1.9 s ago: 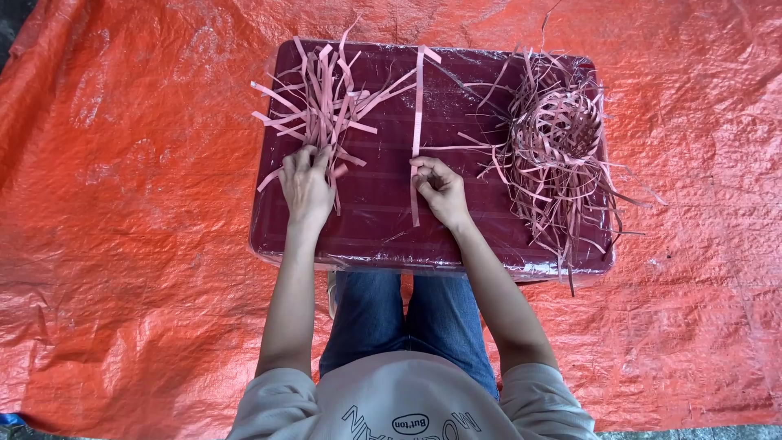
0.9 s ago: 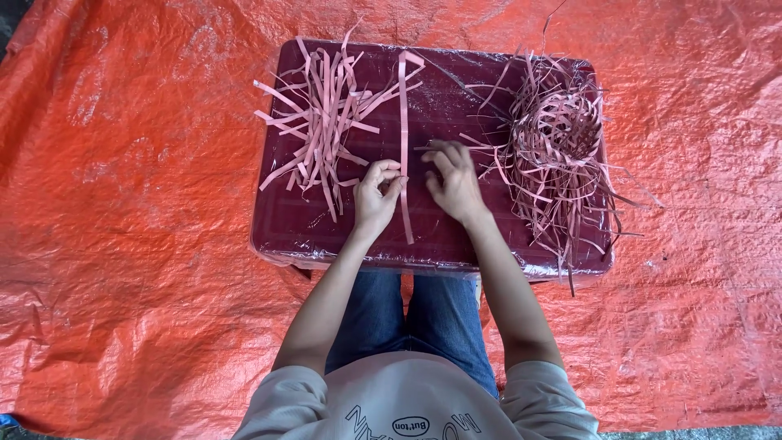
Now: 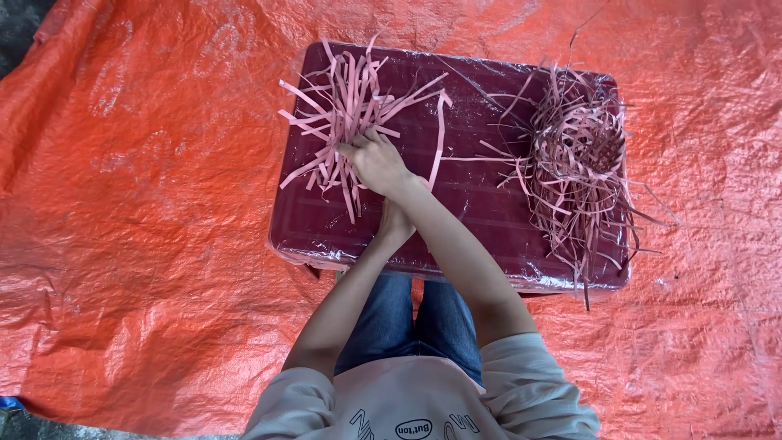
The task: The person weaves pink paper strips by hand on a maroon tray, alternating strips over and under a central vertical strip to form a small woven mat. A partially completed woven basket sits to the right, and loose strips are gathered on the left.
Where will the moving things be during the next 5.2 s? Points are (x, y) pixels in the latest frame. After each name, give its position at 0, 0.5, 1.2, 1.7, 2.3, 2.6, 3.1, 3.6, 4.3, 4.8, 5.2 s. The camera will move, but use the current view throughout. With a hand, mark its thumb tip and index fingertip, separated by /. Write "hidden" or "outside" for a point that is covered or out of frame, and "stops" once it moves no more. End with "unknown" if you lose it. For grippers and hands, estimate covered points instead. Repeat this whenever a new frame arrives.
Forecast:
maroon plastic-wrapped tray table: (455, 167) (455, 167) (455, 167) (455, 167) (455, 167) (453, 168) (445, 187) (442, 202) stops
pink paper strip with bent tip: (436, 166) (434, 164) (429, 164) (435, 166) (427, 175) (427, 175) (427, 175) (427, 175) (402, 203) (417, 201) (423, 201)
pink paper strip with curled end: hidden hidden (460, 155) (446, 178) (710, 231) (643, 235) (639, 248) (652, 264) (652, 240) (519, 221) (527, 204)
partly woven pink basket: (585, 143) (585, 143) (585, 143) (585, 143) (585, 143) (585, 143) (585, 143) (585, 143) (585, 143) (582, 184) (581, 161)
left hand: (417, 195)/(419, 187) (416, 197)/(421, 188) (424, 192)/(427, 184) (426, 193)/(428, 184) (257, 184)/(245, 175) (270, 201)/(293, 209) (259, 239)/(272, 250) (256, 247)/(250, 237) (404, 240)/(426, 214) (427, 231)/(430, 216) (435, 231)/(435, 210)
right hand: (354, 161)/(342, 151) (349, 147)/(346, 150) (455, 172)/(457, 163) (443, 193)/(444, 183) (686, 229)/(692, 214) (641, 234)/(624, 246) (637, 249)/(619, 264) (644, 263)/(634, 267) (635, 244)/(624, 235) (517, 242)/(514, 230) (526, 221)/(519, 210)

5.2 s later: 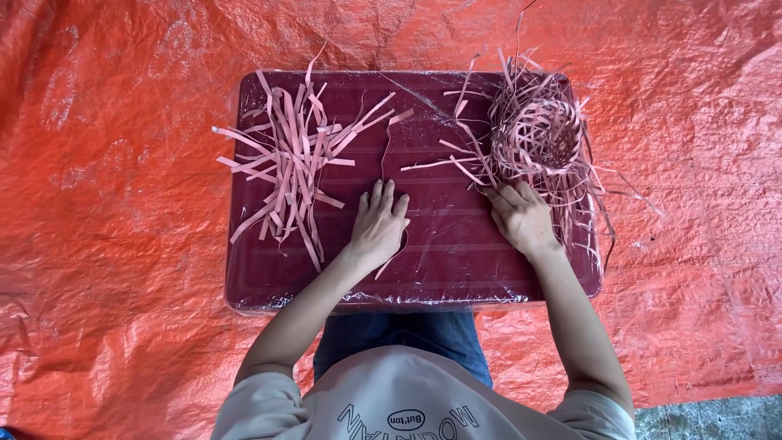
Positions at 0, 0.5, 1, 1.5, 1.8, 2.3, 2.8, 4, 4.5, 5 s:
pink paper strip with curled end: (494, 186) (423, 184) (407, 189) (396, 191) (395, 193) (395, 194) (395, 193) (396, 201) stops
thin pink paper strip: (440, 163) (440, 163) (440, 163) (440, 163) (440, 163) (431, 156) (441, 182) (431, 188) (440, 190) (432, 189)
left hand: (406, 221)/(404, 199) (383, 215)/(392, 193) (389, 212)/(393, 202) (395, 212)/(402, 191) (393, 213)/(399, 198) (404, 215)/(401, 196) (399, 214)/(402, 195) (388, 212)/(398, 201) (397, 219)/(398, 201) (393, 225)/(397, 199)
right hand: (495, 203)/(487, 193) (424, 204)/(410, 194) (406, 211)/(405, 184) (395, 209)/(401, 188) (396, 227)/(398, 215) (423, 167)/(414, 160) (404, 236)/(401, 211) (401, 236)/(394, 224) (425, 197)/(423, 193) (383, 243)/(395, 239)

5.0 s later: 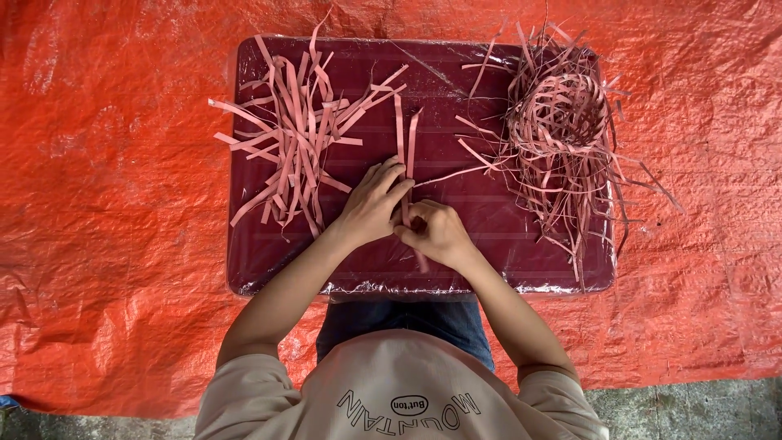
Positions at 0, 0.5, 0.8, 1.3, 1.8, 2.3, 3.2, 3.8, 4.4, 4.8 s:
pink paper strip with bent tip: (403, 183) (404, 185) (404, 183) (405, 182) (411, 181) (414, 168) (412, 181) stops
thin pink paper strip: (451, 175) (451, 175) (451, 174) (451, 174) (454, 174) (439, 152) stops
left hand: (406, 209)/(411, 183) (400, 207)/(412, 182) (395, 201)/(413, 182) (399, 200)/(413, 182) (413, 204)/(417, 179) (411, 202)/(414, 185) (408, 216)/(416, 202) (422, 215)/(417, 198) stops
right hand: (396, 230)/(408, 226) (407, 221)/(408, 244) (408, 227)/(410, 232) (433, 223)/(425, 223) (441, 212)/(431, 203) (449, 197)/(436, 181) (446, 193)/(425, 183) (435, 188)/(420, 182) (426, 190)/(425, 187) (425, 191)/(426, 190)

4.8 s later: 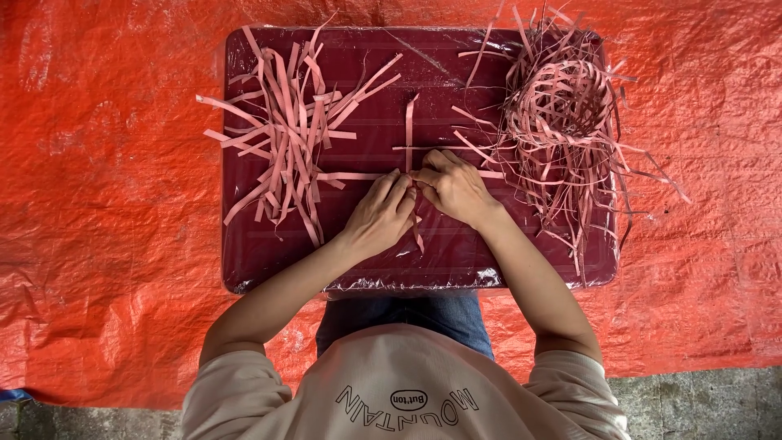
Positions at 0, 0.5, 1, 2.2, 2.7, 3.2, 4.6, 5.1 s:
right hand: (421, 185)/(422, 184) (432, 185)/(424, 183) (429, 184)/(427, 183) (413, 167)/(422, 164) (415, 168)/(422, 162) (413, 174)/(422, 164) (421, 182)/(420, 167) (412, 177)/(408, 171)

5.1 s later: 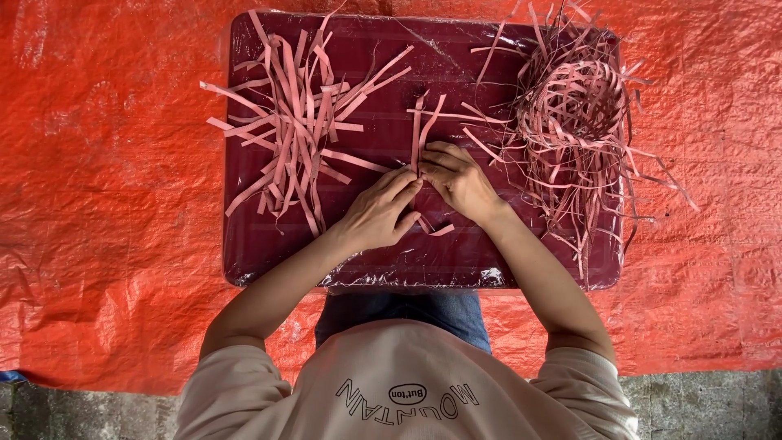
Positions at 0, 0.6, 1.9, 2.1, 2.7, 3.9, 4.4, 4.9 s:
left hand: (416, 214)/(420, 184) (418, 213)/(417, 190) (420, 216)/(413, 200) (412, 213)/(404, 197) (396, 173)/(393, 174) (404, 162)/(408, 149) (397, 162)/(399, 156) (404, 175)/(406, 159)
right hand: (418, 173)/(415, 166) (418, 177)/(416, 169) (407, 186)/(417, 168) stops

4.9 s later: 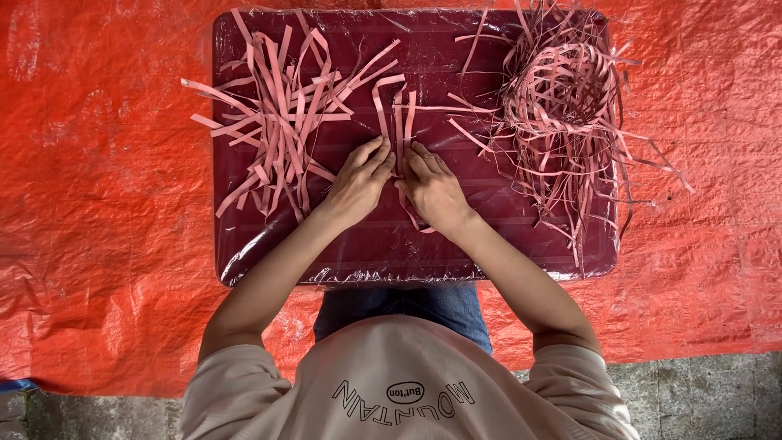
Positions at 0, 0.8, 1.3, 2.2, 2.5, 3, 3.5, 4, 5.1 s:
left hand: (391, 171)/(393, 156) (386, 180)/(397, 173) (387, 186)/(395, 180) (385, 189)/(398, 180) (397, 194)/(395, 180) (398, 191)/(397, 178) (397, 191)/(401, 174) (395, 191)/(402, 174) (391, 195)/(402, 172)
right hand: (396, 183)/(405, 160) (396, 184)/(405, 162) (396, 188)/(404, 163) (405, 173)/(404, 166) (402, 177)/(407, 172) (401, 178)/(405, 171) (398, 183)/(402, 147) (402, 126)/(395, 109) (387, 93)/(383, 83)

